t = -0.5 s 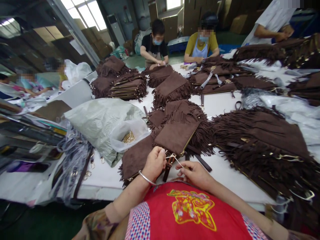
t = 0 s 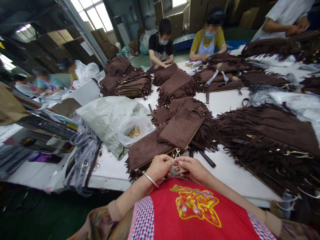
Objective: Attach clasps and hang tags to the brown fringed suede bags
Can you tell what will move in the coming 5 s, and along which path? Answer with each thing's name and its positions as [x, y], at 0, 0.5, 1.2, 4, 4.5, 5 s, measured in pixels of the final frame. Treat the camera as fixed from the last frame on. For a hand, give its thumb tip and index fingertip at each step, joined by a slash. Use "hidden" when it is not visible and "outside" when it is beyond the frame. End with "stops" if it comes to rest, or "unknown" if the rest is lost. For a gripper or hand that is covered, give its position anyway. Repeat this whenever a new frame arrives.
brown fringed suede bag: [180, 132] [179, 132] [179, 131] [269, 128] stops
brown fringed suede bag: [184, 109] [184, 109] [184, 109] [185, 111] [185, 111] [187, 128]
kraft hang tag with string: [182, 169] [182, 167] [181, 160] hidden hidden hidden
left hand: [176, 160]/[175, 165] [174, 160]/[174, 166] [183, 171]/[185, 168] [180, 111]/[178, 111] [182, 107]/[179, 108] [167, 147]/[168, 150]
right hand: [178, 162]/[177, 161] [176, 160]/[176, 162] [184, 154]/[175, 153] [194, 124]/[191, 126] [193, 121]/[192, 126] [192, 138]/[196, 141]

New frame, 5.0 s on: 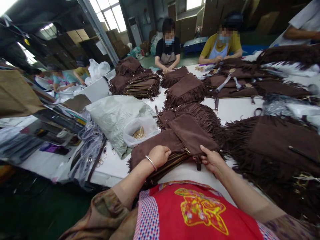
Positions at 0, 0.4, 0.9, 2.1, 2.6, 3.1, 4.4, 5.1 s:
left hand: [171, 152]/[172, 156] [169, 154]/[168, 156] [168, 148]/[168, 149] [149, 141]/[149, 140] unknown
right hand: [198, 145]/[202, 149] [208, 159]/[212, 155] [191, 164]/[192, 163] [190, 168]/[190, 173] unknown

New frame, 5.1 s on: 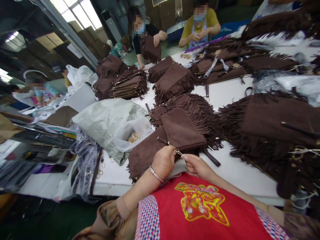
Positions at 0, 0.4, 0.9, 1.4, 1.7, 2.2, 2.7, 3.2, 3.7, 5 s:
kraft hang tag with string: hidden hidden hidden hidden hidden [188, 174] [188, 173] [189, 168] [180, 157] hidden
left hand: [175, 152]/[176, 154] [175, 151]/[176, 153] [176, 154]/[176, 156] [175, 152]/[174, 154] [171, 145]/[173, 148] [179, 164]/[178, 169] [179, 164]/[177, 168] [185, 176]/[189, 171] [185, 161]/[187, 167] [176, 147]/[180, 145]
right hand: [184, 156]/[183, 159] [181, 155]/[181, 158] [178, 151]/[178, 154] [177, 151]/[179, 155] [183, 160]/[180, 161] [181, 166]/[179, 167] [180, 167]/[178, 167] [188, 159]/[181, 158] [187, 165]/[181, 149] unknown

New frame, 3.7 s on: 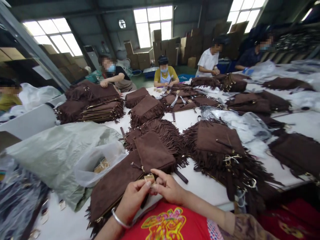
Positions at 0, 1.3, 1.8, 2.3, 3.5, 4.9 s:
brown fringed suede bag: [154, 153] hidden [206, 140] stops
brown fringed suede bag: [158, 128] [158, 128] [153, 139] [153, 137] [153, 151] [153, 152]
left hand: [153, 182]/[156, 189] [147, 169]/[150, 167] [148, 136]/[145, 137] [145, 126]/[143, 127] [100, 203]/[101, 204] unknown

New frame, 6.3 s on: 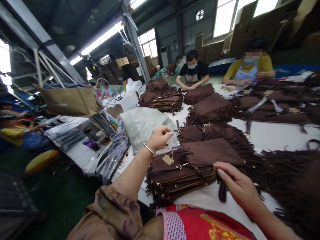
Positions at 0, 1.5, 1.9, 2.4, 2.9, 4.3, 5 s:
brown fringed suede bag: [211, 153] [209, 151] [212, 153] [218, 159] [221, 161] stops
left hand: [171, 133]/[171, 135] [187, 166]/[186, 164] [192, 165]/[192, 165] [209, 178]/[211, 180] [218, 182]/[216, 186] [217, 185]/[220, 183] [219, 184]/[219, 181]
right hand: [218, 171]/[213, 168] [201, 175]/[201, 180] [203, 177]/[202, 182] [214, 186]/[213, 193] unknown

